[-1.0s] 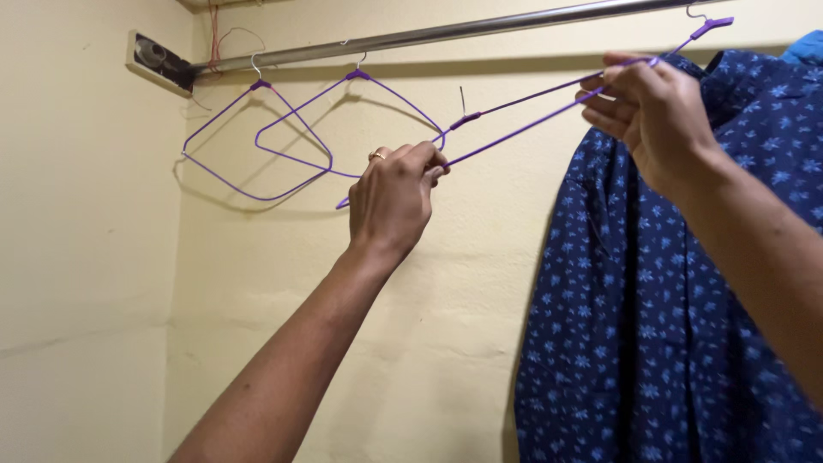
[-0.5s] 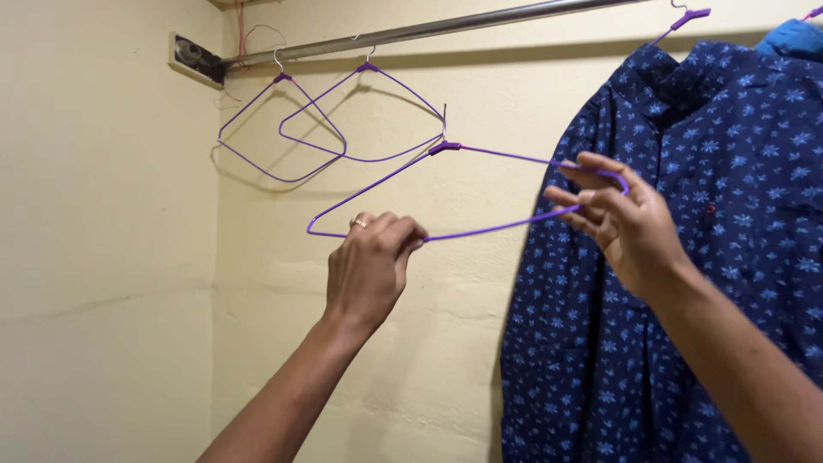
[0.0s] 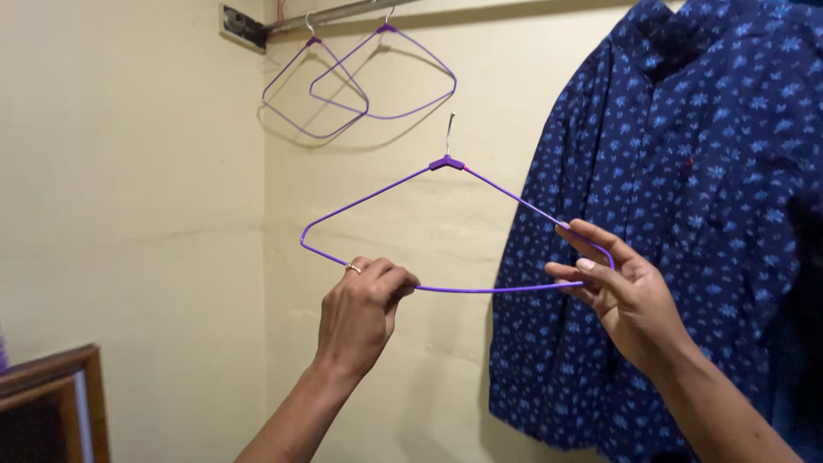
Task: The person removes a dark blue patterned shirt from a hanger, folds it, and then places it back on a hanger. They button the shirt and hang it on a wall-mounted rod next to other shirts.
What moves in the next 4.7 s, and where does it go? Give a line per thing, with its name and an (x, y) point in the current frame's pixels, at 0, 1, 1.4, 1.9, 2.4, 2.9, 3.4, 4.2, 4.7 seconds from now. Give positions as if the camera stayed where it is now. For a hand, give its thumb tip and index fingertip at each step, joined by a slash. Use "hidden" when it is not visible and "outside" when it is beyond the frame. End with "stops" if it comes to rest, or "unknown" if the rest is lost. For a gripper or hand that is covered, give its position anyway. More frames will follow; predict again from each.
purple wire hanger: (451, 234) outside outside outside outside outside outside outside outside
left hand: (407, 288)/(410, 286) outside outside outside outside outside outside outside outside
right hand: (583, 259)/(573, 226) outside outside outside outside outside outside outside outside

